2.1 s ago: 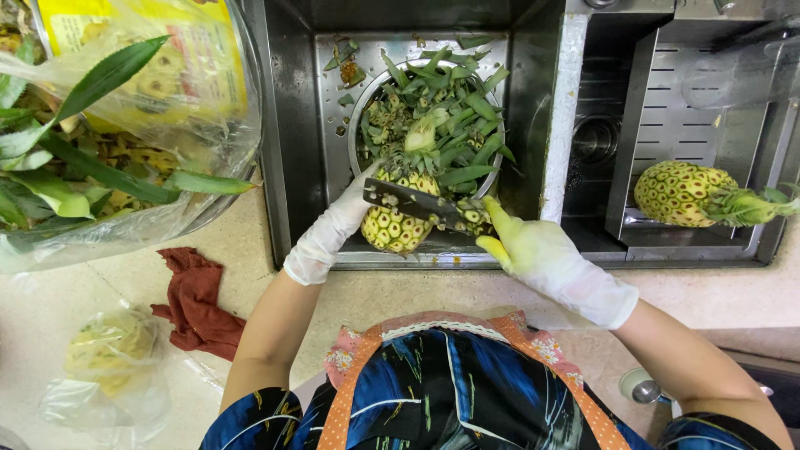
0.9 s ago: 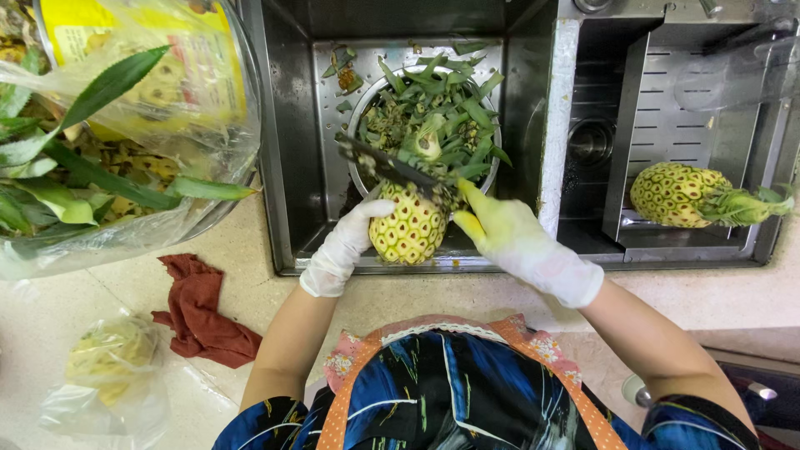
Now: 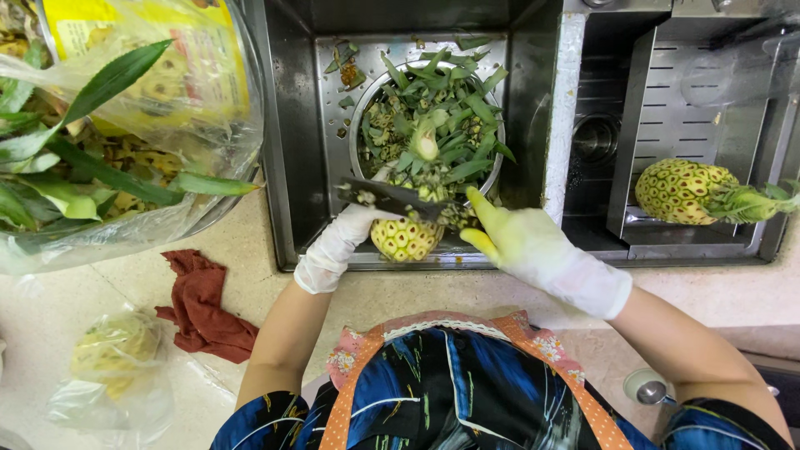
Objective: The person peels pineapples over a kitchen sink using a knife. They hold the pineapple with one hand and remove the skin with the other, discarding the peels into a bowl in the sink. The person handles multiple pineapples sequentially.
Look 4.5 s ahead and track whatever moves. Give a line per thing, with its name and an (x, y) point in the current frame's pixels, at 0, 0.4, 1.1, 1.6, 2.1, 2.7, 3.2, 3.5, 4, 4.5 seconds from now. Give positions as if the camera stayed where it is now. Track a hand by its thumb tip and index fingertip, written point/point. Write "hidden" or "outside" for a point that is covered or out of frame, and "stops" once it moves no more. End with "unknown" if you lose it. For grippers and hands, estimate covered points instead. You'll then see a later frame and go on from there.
partly peeled pineapple: (410, 219) (400, 215) (404, 211) (416, 220) (405, 210) (418, 215) (409, 210) (411, 220) (415, 221) (409, 237)
large dark-bladed knife: (410, 202) (393, 182) (421, 192) (393, 161) (414, 188) (401, 167) (424, 200) (414, 186) (419, 189) (462, 124)
left hand: (400, 215)/(409, 170) (401, 206)/(406, 182) (415, 214)/(407, 157) (395, 202)/(427, 191) (404, 206)/(399, 164) (428, 216)/(416, 181) (393, 198)/(405, 173) (400, 206)/(410, 176) (412, 212)/(412, 172) (390, 205)/(436, 204)
right hand: (468, 238)/(473, 192) (449, 213)/(458, 185) (471, 228)/(481, 199) (455, 204)/(457, 181) (466, 219)/(478, 181) (455, 201)/(465, 183) (481, 236)/(489, 200) (466, 216)/(471, 186) (467, 223)/(475, 195) (494, 153)/(492, 208)

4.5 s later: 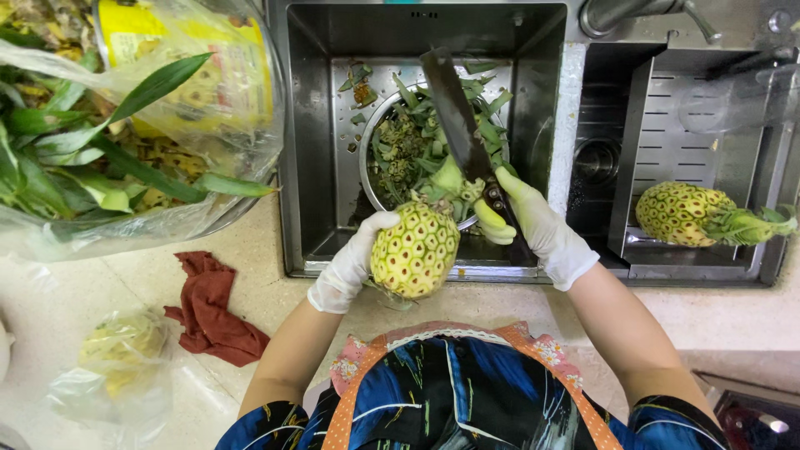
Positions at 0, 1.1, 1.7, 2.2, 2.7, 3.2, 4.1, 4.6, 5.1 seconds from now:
partly peeled pineapple: (415, 246) (402, 136) (432, 161) (431, 168) (434, 169) (432, 164) (399, 190) (400, 204) (424, 202)
large dark-bladed knife: (468, 140) (479, 201) (467, 192) (447, 179) (459, 187) (471, 192) (420, 177) (440, 198) (444, 139)
left hand: (398, 214)/(441, 215) (423, 174)/(383, 135) (450, 197)/(422, 139) (444, 196)/(416, 146) (446, 196)/(423, 143) (443, 195)/(424, 140) (411, 199)/(384, 151) (400, 211)/(400, 159) (427, 222)/(406, 160)
right hand: (498, 168)/(496, 220) (476, 212)/(490, 184) (474, 224)/(490, 218) (465, 222)/(477, 218) (471, 224)/(481, 221) (468, 208)/(477, 202) (454, 230)/(463, 194) (474, 240)/(471, 217) (467, 201)/(450, 211)

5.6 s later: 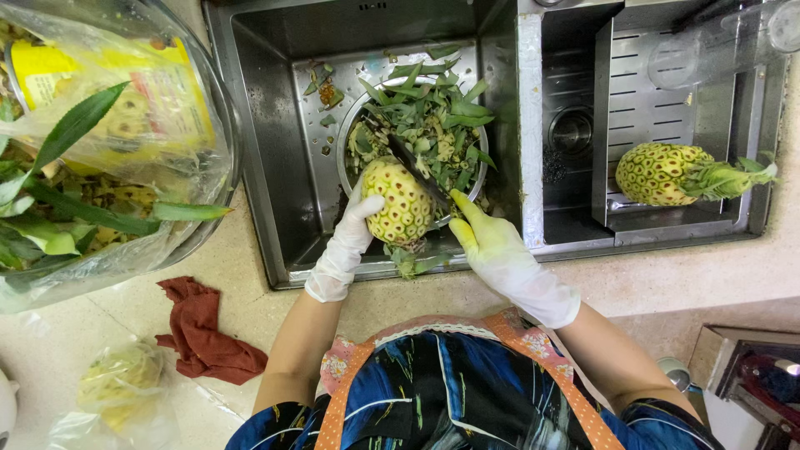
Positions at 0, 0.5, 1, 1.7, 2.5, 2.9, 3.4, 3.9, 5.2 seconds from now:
partly peeled pineapple: (396, 204) (420, 204) (402, 200) (395, 213) (387, 201) (385, 207) (385, 205) (420, 210) (386, 167)
large dark-bladed knife: (422, 179) (420, 133) (429, 171) (426, 189) (410, 195) (423, 192) (422, 182) (427, 125) (395, 175)
left hand: (377, 201)/(384, 161) (396, 202)/(410, 160) (393, 203)/(386, 163) (366, 185)/(401, 172) (366, 201)/(380, 170) (359, 194)/(385, 170) (350, 190)/(379, 178) (384, 192)/(417, 184) (402, 213)/(399, 213)
right hand: (455, 228)/(459, 197) (456, 170)/(439, 199) (446, 203)/(445, 178) (463, 236)/(461, 205) (447, 251)/(456, 211) (448, 231)/(449, 208) (445, 220)/(444, 193) (463, 166)/(435, 174) (430, 226)/(441, 182)

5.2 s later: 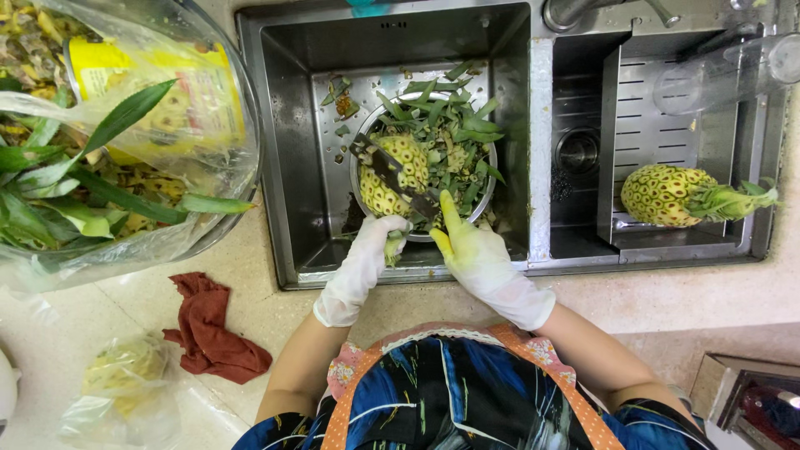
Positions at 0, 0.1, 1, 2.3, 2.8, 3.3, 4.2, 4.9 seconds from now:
partly peeled pineapple: (394, 176) (400, 182) (398, 191) (405, 185) (404, 184) (389, 170) (393, 174) (417, 199)
large dark-bladed knife: (402, 184) (409, 187) (415, 130) (429, 144) (421, 149) (400, 190) (417, 184) (420, 126)
left hand: (407, 222)/(405, 221) (412, 227)/(411, 226) (397, 235)/(401, 240) (399, 235)/(407, 242) (417, 230)/(416, 213) (403, 216)/(400, 197) (401, 224)/(407, 221) (401, 252)/(431, 241)
right hand: (435, 235)/(447, 192) (440, 234)/(453, 195) (434, 165)/(439, 157) (446, 175)/(447, 175) (448, 213)/(461, 173) (436, 244)/(451, 196) (448, 233)/(460, 193) (452, 166)/(429, 192)

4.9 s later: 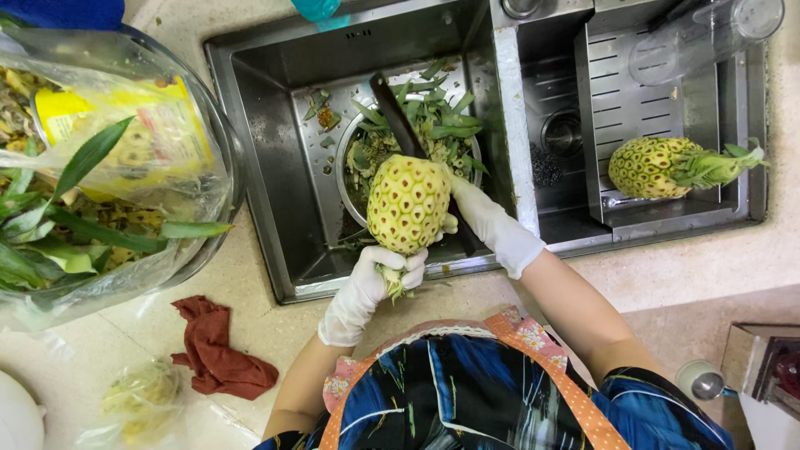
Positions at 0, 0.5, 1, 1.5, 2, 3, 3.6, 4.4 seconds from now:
partly peeled pineapple: (408, 204) (382, 173) (383, 177) (384, 178) (412, 203) (386, 181) (416, 194) (408, 185)
large dark-bladed knife: (405, 132) (404, 210) (397, 202) (388, 155) (396, 133) (401, 180) (410, 121) (403, 162)
left hand: (396, 258)/(426, 244) (387, 220)/(399, 214) (390, 220)/(399, 224) (386, 228)/(402, 222) (399, 257)/(435, 239) (406, 224)/(406, 221) (413, 252)/(424, 246) (413, 227)/(415, 230)
right hand: (441, 167)/(422, 195) (440, 258)/(450, 209) (436, 249)/(445, 204) (429, 220)/(437, 181) (444, 167)/(436, 202) (441, 230)/(449, 187) (449, 160)/(429, 178) (438, 213)/(444, 173)

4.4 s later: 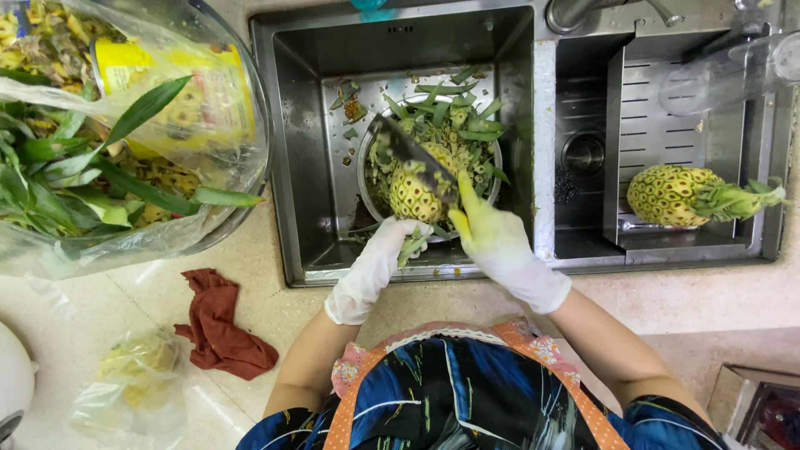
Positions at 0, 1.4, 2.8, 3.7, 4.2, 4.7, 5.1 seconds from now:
partly peeled pineapple: (422, 185) (423, 191) (437, 213) (420, 155) (433, 163) (428, 151) (421, 155)
large dark-bladed knife: (425, 161) (477, 150) (461, 151) (440, 202) (422, 178) (412, 182) (437, 193)
left hand: (422, 228)/(424, 231) (415, 233)/(395, 183) (387, 210)/(406, 174) (422, 213)/(419, 206) (428, 218)/(433, 214) (424, 210)/(429, 198) (416, 208)/(393, 175)
right hand: (453, 215)/(464, 177) (489, 191)/(469, 207) (491, 196)/(464, 205) (481, 256)/(461, 268) (465, 237)/(453, 251) (444, 233)/(456, 224) (481, 248)/(463, 262)

